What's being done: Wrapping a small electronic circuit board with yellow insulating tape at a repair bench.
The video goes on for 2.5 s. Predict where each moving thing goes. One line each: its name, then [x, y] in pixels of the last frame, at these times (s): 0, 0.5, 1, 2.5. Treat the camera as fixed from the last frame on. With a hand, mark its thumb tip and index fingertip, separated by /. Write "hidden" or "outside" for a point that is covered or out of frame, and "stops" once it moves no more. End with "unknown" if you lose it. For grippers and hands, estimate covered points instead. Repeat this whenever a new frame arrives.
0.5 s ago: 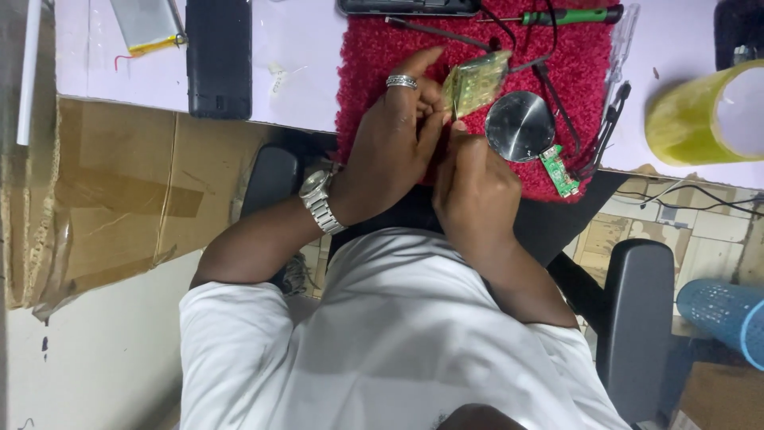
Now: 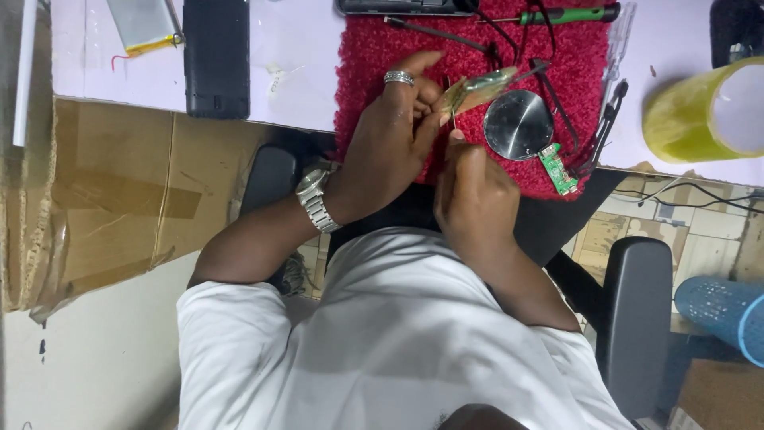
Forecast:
small tape-wrapped circuit board: [485, 87] [487, 121] [487, 121] [509, 156]
flat metal cutter blade: [451, 107] [454, 132] [496, 167] [607, 94]
scrap of yellow tape: [445, 102] [445, 88] [415, 85] [415, 85]
left hand: [443, 112]/[437, 58] [446, 100]/[433, 49] [372, 69]/[409, 24] [488, 160]/[478, 64]
right hand: [454, 159]/[454, 156] [452, 174]/[460, 168] [495, 203]/[535, 177] [533, 159]/[555, 158]

